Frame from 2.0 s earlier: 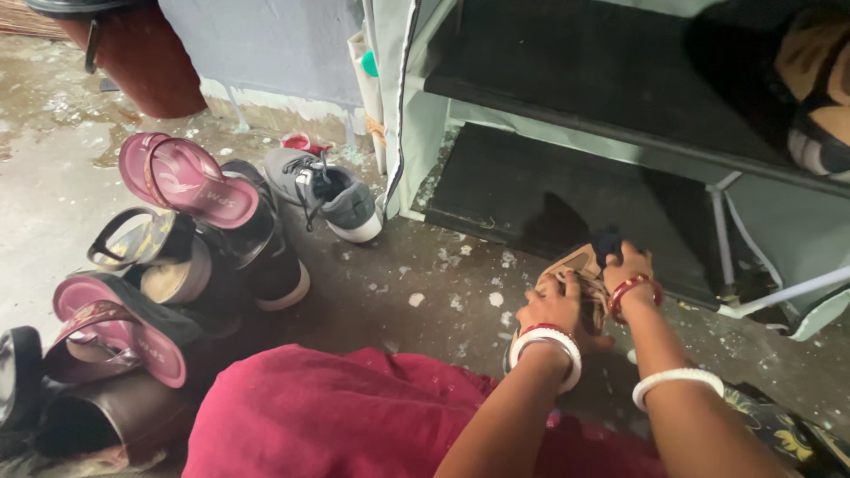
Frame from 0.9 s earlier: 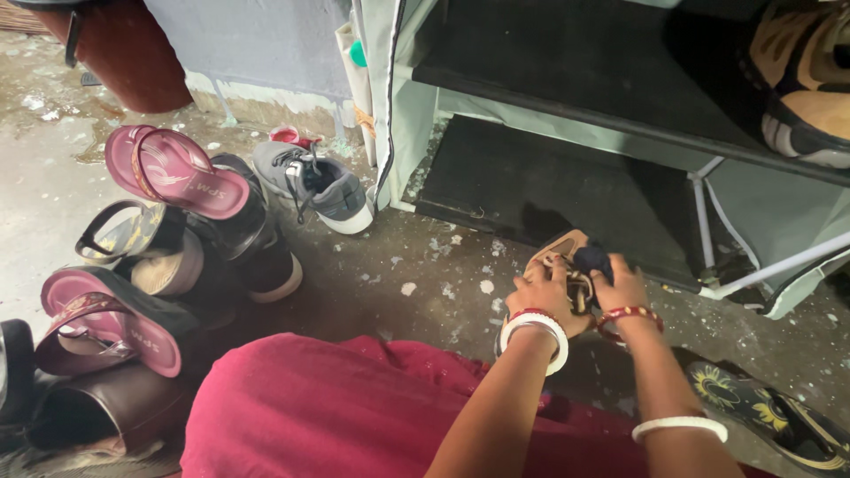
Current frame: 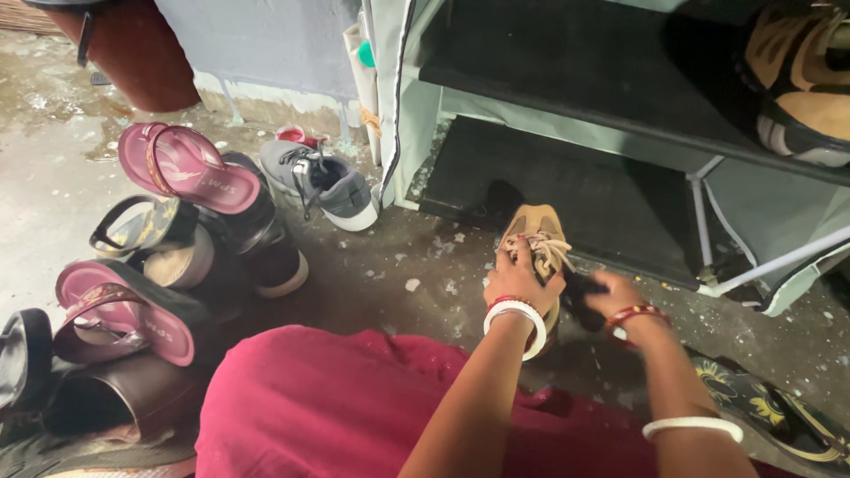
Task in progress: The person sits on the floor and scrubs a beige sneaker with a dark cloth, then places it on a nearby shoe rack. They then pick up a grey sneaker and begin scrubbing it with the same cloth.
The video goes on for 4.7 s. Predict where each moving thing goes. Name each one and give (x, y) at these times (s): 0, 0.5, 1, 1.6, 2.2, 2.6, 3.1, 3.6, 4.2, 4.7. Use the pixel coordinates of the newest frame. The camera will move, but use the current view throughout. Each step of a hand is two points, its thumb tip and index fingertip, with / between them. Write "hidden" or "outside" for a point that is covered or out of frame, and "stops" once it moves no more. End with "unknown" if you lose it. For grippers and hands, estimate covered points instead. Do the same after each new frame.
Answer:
beige lace-up sneaker: (534, 263) (533, 261) (533, 263) (536, 265) (537, 263) (539, 261) (550, 270) (547, 274) stops
dark cloth: (582, 289) (572, 268) (565, 255) (564, 250) (558, 243) (599, 253) (584, 261) (530, 261) (517, 246) (521, 219)
left hand: (561, 282)/(519, 235) (559, 282)/(516, 236) (560, 281)/(515, 236) (565, 284)/(519, 239) (570, 287)/(524, 239) (575, 298)/(531, 241) (588, 320)/(519, 242) (581, 322)/(515, 263) (587, 309)/(522, 259) (590, 312)/(520, 254)
right hand: (581, 299)/(583, 278) (574, 283)/(571, 262) (566, 271)/(572, 259) (569, 266)/(578, 238) (575, 261)/(572, 237) (599, 264)/(615, 234) (605, 276)/(591, 254) (555, 260)/(529, 250) (536, 252)/(513, 240) (532, 239)/(514, 236)

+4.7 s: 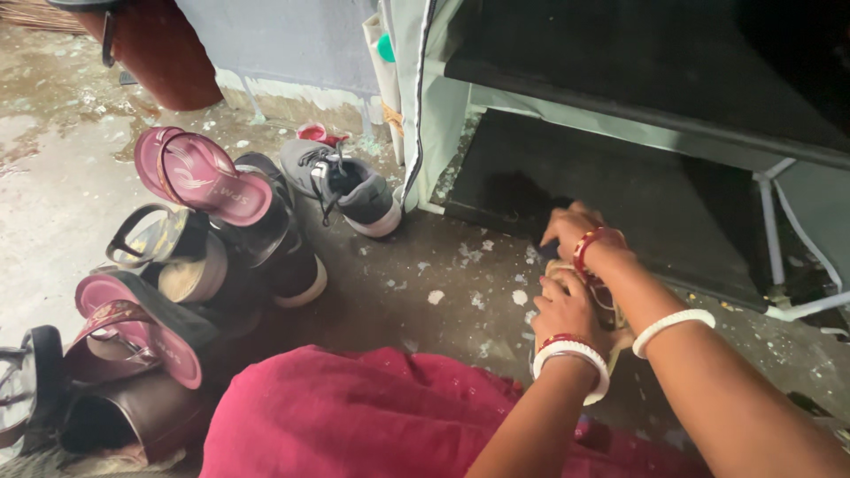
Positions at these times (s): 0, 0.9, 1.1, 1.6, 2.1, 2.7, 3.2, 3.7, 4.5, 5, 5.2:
beige lace-up sneaker: (582, 288) (590, 286) (590, 282) (593, 284) (591, 288) (589, 282) (596, 281) (595, 281) (584, 309) stops
dark cloth: (556, 226) (647, 302) (632, 240) (645, 278) (557, 250) (638, 241) (582, 223) (634, 259) (557, 220) (563, 274) (534, 282)
left hand: (636, 337)/(555, 268) (632, 340)/(560, 268) (633, 342)/(559, 267) (636, 342)/(561, 267) (635, 340)/(556, 266) (632, 340)/(559, 267) (634, 337)/(560, 266) (634, 339)/(561, 266) (564, 221)/(546, 204) (565, 294)/(560, 262) (526, 293)/(528, 262)
right hand: (569, 248)/(548, 244) (653, 301)/(661, 279) (636, 258)/(648, 230) (650, 282)/(659, 266) (578, 251)/(554, 240) (655, 246)/(640, 225) (597, 225)/(576, 214) (639, 270)/(645, 254) (619, 253)/(612, 222) (585, 312)/(584, 258) (586, 311)/(582, 257)

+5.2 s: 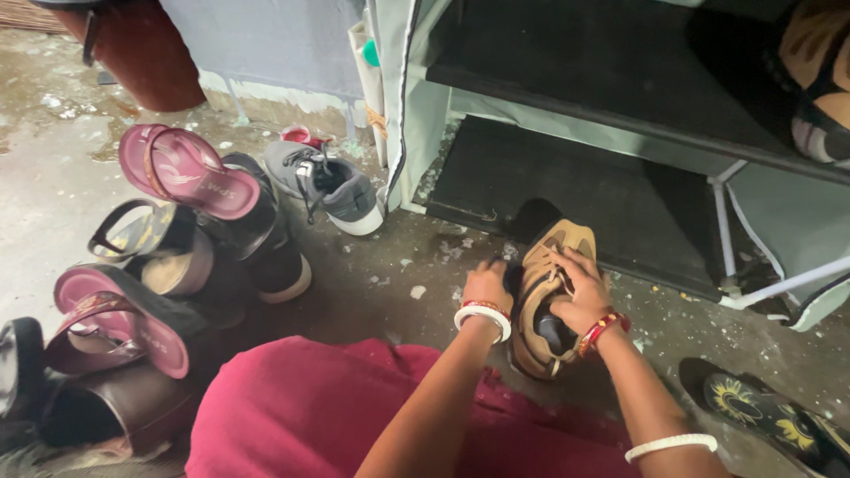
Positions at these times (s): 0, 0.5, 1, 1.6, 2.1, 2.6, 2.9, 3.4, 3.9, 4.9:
beige lace-up sneaker: (551, 297) (549, 295) (550, 297) (549, 300) (552, 298) (562, 292) (563, 287) (558, 290) (563, 283) (564, 285)
dark cloth: (510, 278) (539, 252) (557, 240) (562, 240) (557, 216) (614, 255) (591, 252) (530, 239) (589, 218) (610, 320)
left hand: (502, 288)/(504, 259) (525, 272)/(539, 242) (539, 258)/(561, 228) (541, 257)/(564, 211) (558, 231)/(543, 194) (606, 328)/(565, 239) (597, 325)/(561, 245) (603, 333)/(569, 247) (603, 328)/(569, 245) (596, 343)/(569, 256)
right hand: (558, 305)/(554, 253) (552, 300)/(552, 254) (551, 304)/(553, 254) (546, 305)/(549, 254) (587, 248)/(591, 219) (618, 242)/(626, 227) (596, 268)/(599, 253) (553, 241)/(532, 228) (599, 226)/(595, 208) (617, 324)/(616, 304)

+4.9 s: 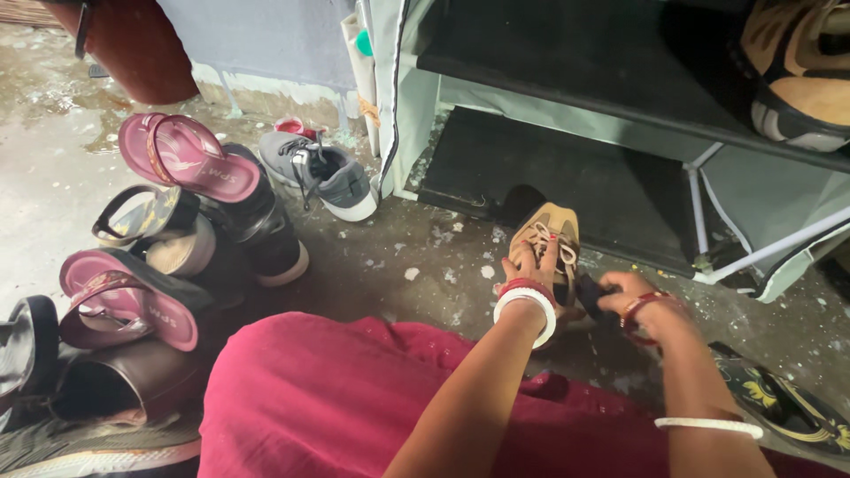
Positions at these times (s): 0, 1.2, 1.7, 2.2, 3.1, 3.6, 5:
dark cloth: (592, 295) (609, 280) (593, 286) (593, 261) (597, 269) (586, 239) (506, 249)
left hand: (580, 314)/(553, 235) (580, 318)/(525, 241) (579, 318)/(550, 237) (579, 319)/(549, 241) (578, 319)/(546, 239) (581, 316)/(550, 238) (580, 316)/(544, 247)
right hand: (599, 297)/(598, 280) (628, 269)/(608, 261) (590, 293)/(598, 275) (586, 270)/(592, 255) (598, 267)/(604, 247) (583, 246)/(594, 233) (525, 242)/(498, 253)

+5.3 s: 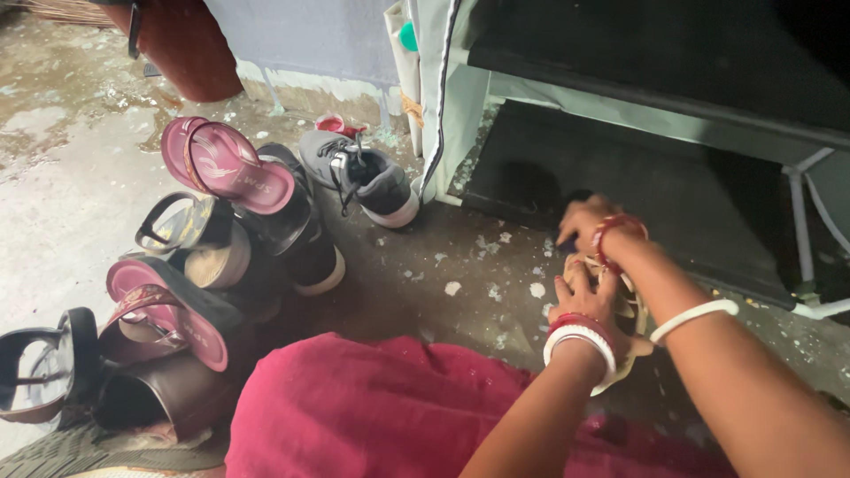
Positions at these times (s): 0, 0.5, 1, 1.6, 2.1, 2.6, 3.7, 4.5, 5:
beige lace-up sneaker: (603, 285) (610, 276) (612, 287) (609, 288) (621, 287) (635, 294) (648, 295) (631, 286) (626, 293)
dark cloth: (574, 216) (650, 230) (692, 269) (610, 294) (688, 284) (657, 283) (670, 274) (674, 264) (684, 302)
left hand: (647, 354)/(608, 261) (656, 351)/(612, 255) (634, 353)/(600, 262) (638, 346)/(563, 263) (638, 353)/(566, 267) (627, 354)/(585, 274) (642, 369)/(605, 279) (641, 359)/(577, 273) (643, 363)/(587, 271)
right hand: (583, 243)/(560, 243) (655, 248)/(660, 224) (688, 282)/(689, 250) (629, 305)/(618, 274) (695, 290)/(687, 269) (686, 286)/(665, 276) (696, 288)/(675, 269) (683, 292)/(695, 270) (680, 313)/(688, 299)

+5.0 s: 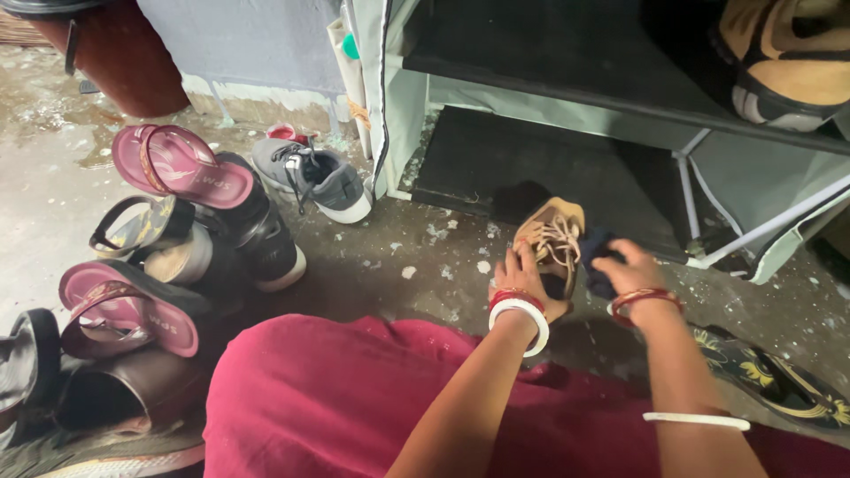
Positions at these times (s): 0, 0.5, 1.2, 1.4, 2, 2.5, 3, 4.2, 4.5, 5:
beige lace-up sneaker: (551, 254) (547, 259) (623, 265) (629, 247) (585, 234) (588, 238) (586, 231) (607, 240) (605, 242) (601, 248)
dark cloth: (599, 259) (603, 274) (636, 197) (667, 171) (626, 175) (615, 167) (652, 153) (647, 186) (633, 171) (653, 252)
left hand: (569, 310)/(520, 240) (553, 336)/(551, 312) (644, 212)/(619, 222) (626, 185)/(617, 202) (579, 139)/(573, 156) (579, 139)/(571, 161) (570, 146)/(556, 165) (616, 164)/(605, 184) (609, 170)/(605, 171) (600, 172)/(595, 184)
right hand: (596, 267)/(603, 256) (607, 274)/(609, 265) (652, 210)/(631, 186) (673, 194)/(664, 156) (615, 222)/(622, 187) (626, 205)/(634, 163) (655, 193)/(664, 156) (645, 187)/(633, 161) (663, 185)/(645, 153) (652, 225)/(643, 209)

